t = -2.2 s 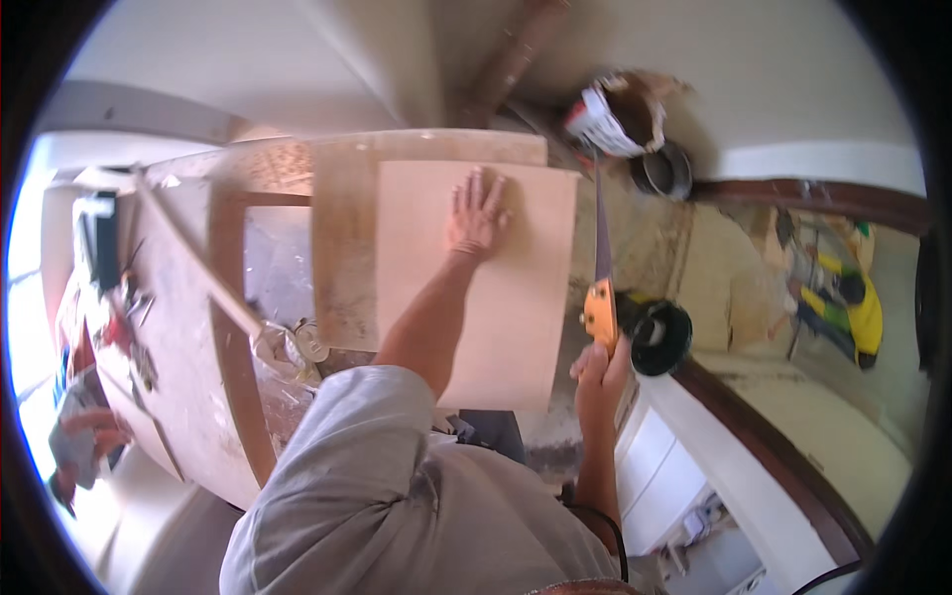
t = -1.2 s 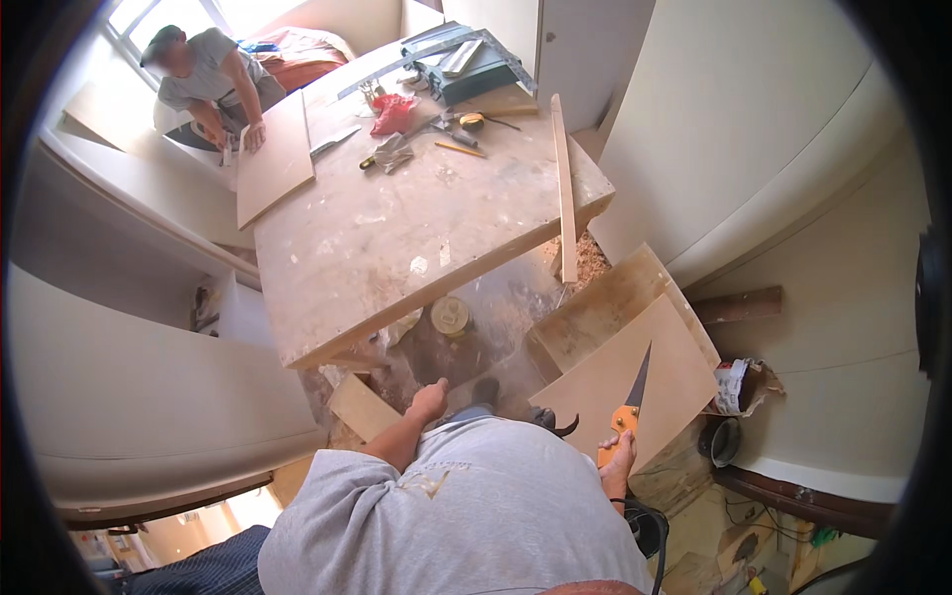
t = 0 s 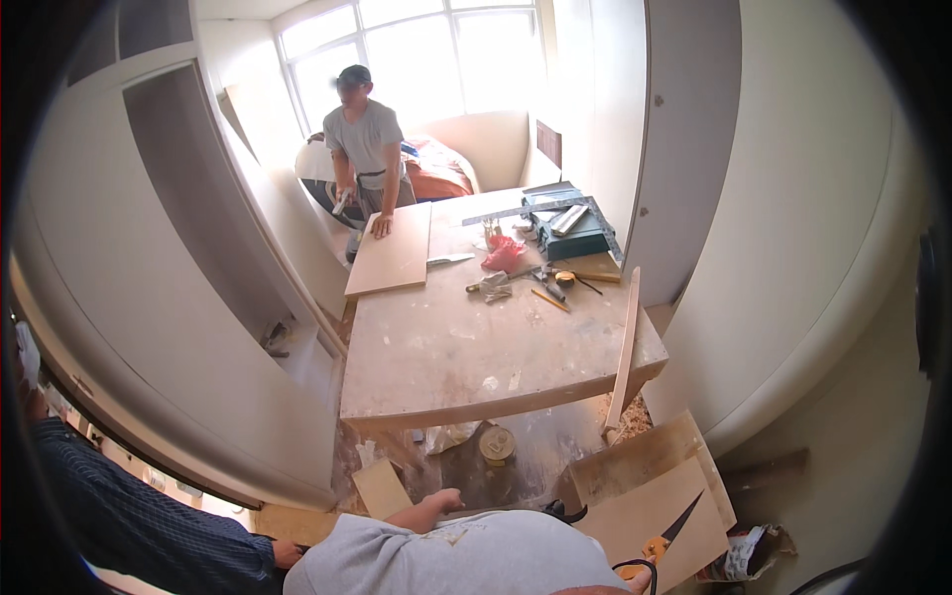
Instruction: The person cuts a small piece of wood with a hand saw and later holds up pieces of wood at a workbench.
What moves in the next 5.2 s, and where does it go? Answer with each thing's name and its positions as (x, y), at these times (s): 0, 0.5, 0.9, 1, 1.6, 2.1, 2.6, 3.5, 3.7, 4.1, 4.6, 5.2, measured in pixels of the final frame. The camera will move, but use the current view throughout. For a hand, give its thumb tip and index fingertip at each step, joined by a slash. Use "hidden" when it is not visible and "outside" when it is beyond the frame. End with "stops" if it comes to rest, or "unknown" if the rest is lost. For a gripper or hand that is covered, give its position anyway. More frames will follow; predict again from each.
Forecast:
hand saw with orange handle: (665, 538) (660, 546) (657, 547) stops
left hand: (465, 506)/(457, 500) (458, 512)/(450, 509) (459, 509)/(449, 510) (459, 510)/(450, 512) (459, 518)/(451, 519) (458, 516)/(450, 516) (453, 520)/(445, 516) (456, 516)/(448, 512) (460, 513)/(451, 512) (457, 519)/(448, 518) (455, 520)/(447, 518) (447, 525)/(437, 523)

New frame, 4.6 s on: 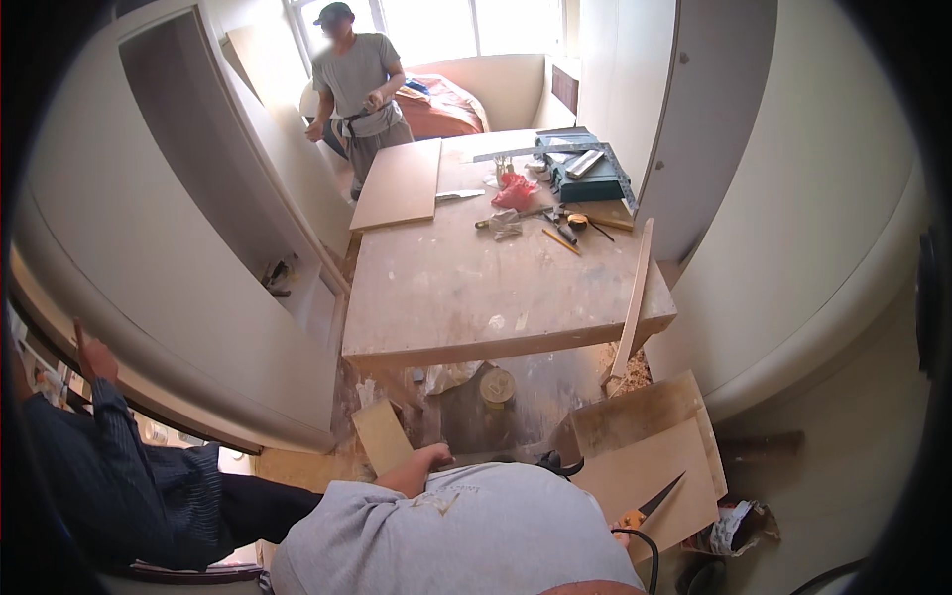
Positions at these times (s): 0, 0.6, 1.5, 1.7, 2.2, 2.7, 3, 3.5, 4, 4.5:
hand saw with orange handle: (644, 512) (645, 508) (654, 516) (663, 516) (658, 513) (658, 514) (664, 515) (663, 505) (679, 557) (693, 555)
left hand: (454, 465)/(446, 462) (446, 470)/(436, 468) (451, 462)/(444, 459) (458, 462)/(453, 462) (455, 469)/(449, 467) (457, 469)/(449, 464) (465, 468)/(457, 465) (455, 445)/(451, 441) (617, 472)/(630, 460) (679, 498)/(697, 480)
right hand: (635, 522)/(624, 517) (636, 524)/(624, 525) (642, 531)/(634, 533) (651, 529)/(642, 531) (651, 530)/(640, 532) (646, 528)/(634, 532) (650, 531)/(641, 534) (646, 523)/(643, 522) (656, 567)/(659, 573) (666, 569)/(668, 573)

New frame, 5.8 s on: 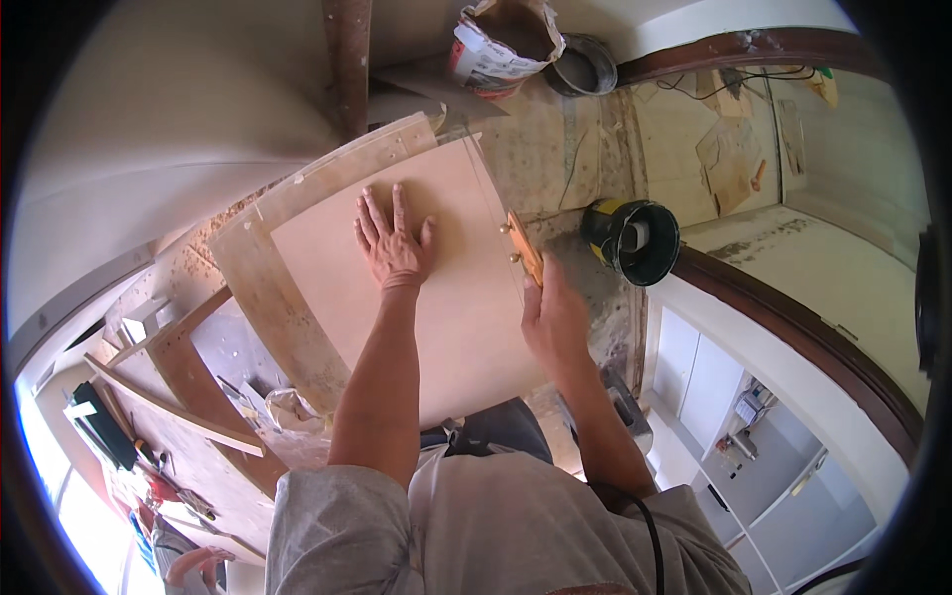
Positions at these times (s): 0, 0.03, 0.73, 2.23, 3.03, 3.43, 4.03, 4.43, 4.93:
hand saw with orange handle: (510, 219) (510, 221) (480, 164) (498, 198) (491, 188) (512, 233) (513, 236) (477, 156) (472, 139)
right hand: (532, 282)/(547, 254) (530, 284)/(543, 257) (489, 217)/(504, 208) (517, 248)/(531, 240) (508, 235)/(520, 225) (526, 281)/(541, 271) (525, 280)/(539, 264) (497, 206)/(510, 201) (487, 181)/(501, 174)

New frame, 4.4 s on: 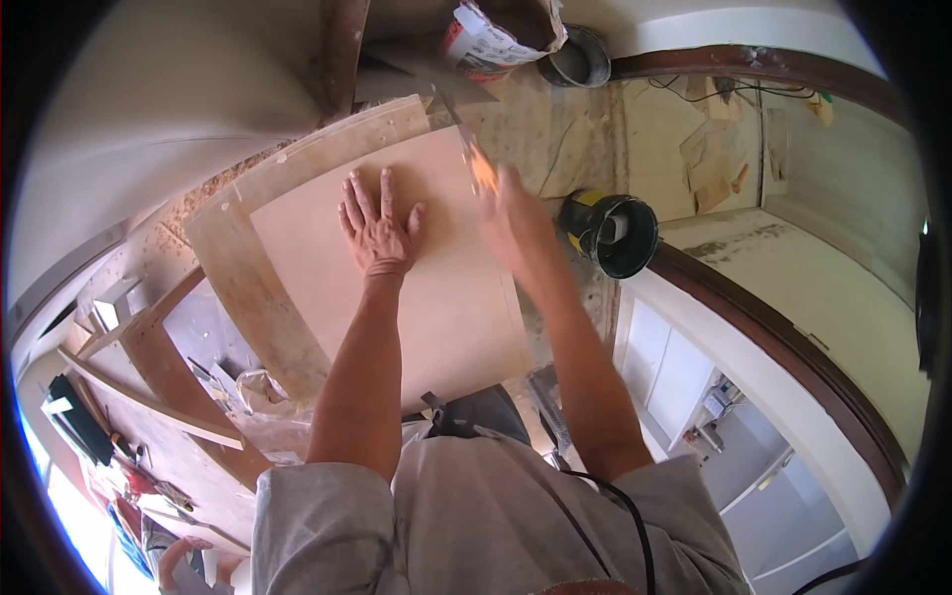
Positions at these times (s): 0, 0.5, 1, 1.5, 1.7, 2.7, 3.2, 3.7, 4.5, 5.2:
hand saw with orange handle: (472, 146) (468, 128) (467, 127) (467, 126) (481, 164) (465, 125) (473, 134) (484, 177) (471, 124) (469, 128)
right hand: (489, 200)/(502, 194) (479, 172)/(494, 166) (480, 170)/(492, 162) (479, 162)/(490, 159) (495, 216)/(508, 212) (477, 166)/(488, 159) (481, 189)/(494, 183) (497, 223)/(508, 214) (483, 158)/(486, 160) (480, 156)/(484, 157)

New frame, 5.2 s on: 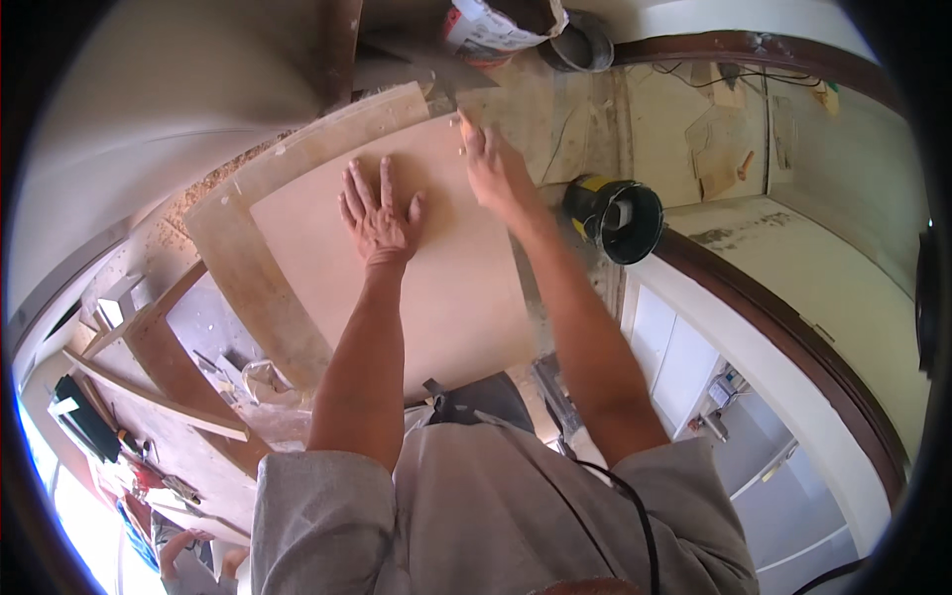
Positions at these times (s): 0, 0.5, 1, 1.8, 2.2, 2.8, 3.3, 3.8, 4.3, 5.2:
hand saw with orange handle: (460, 115) (456, 108) (470, 134) (465, 152) (458, 120) (476, 152) (492, 204) (500, 219) (495, 209) (452, 115)
right hand: (472, 141)/(476, 143) (473, 136)/(478, 144) (485, 174)/(488, 172) (487, 186)/(491, 189) (475, 151)/(479, 157) (499, 189)/(507, 189) (517, 243)/(521, 240) (521, 263)/(527, 262) (516, 258)/(524, 255) (470, 147)/(482, 151)

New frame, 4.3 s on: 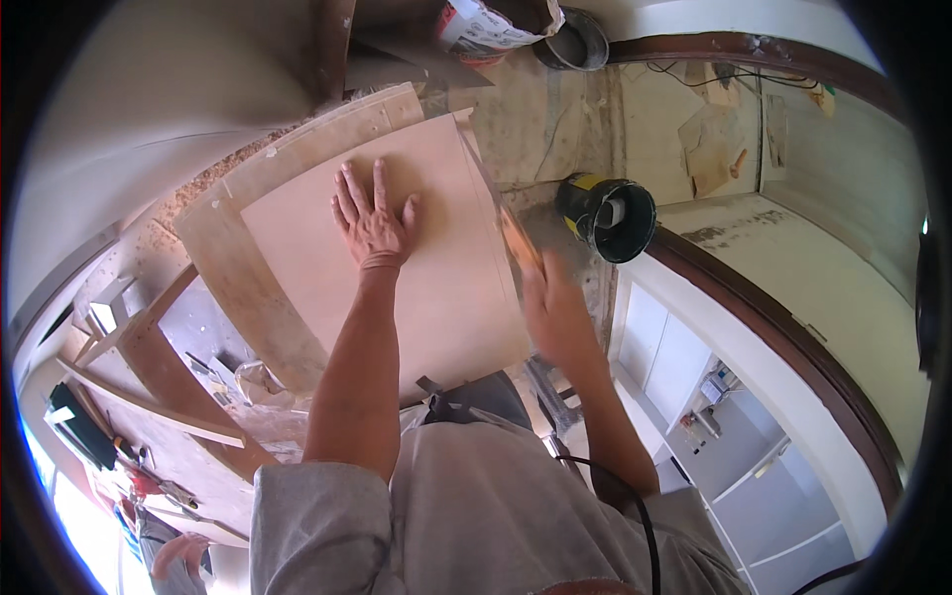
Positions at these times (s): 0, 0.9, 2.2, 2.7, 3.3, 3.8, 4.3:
hand saw with orange handle: (504, 211) (463, 112) (503, 206) (467, 129) (464, 113) (471, 111) (485, 117)
right hand: (524, 262)/(531, 259) (480, 146)/(491, 150) (517, 258)/(522, 252) (486, 167)/(495, 166) (485, 144)/(485, 140) (486, 143)/(489, 153) (489, 160)/(494, 161)

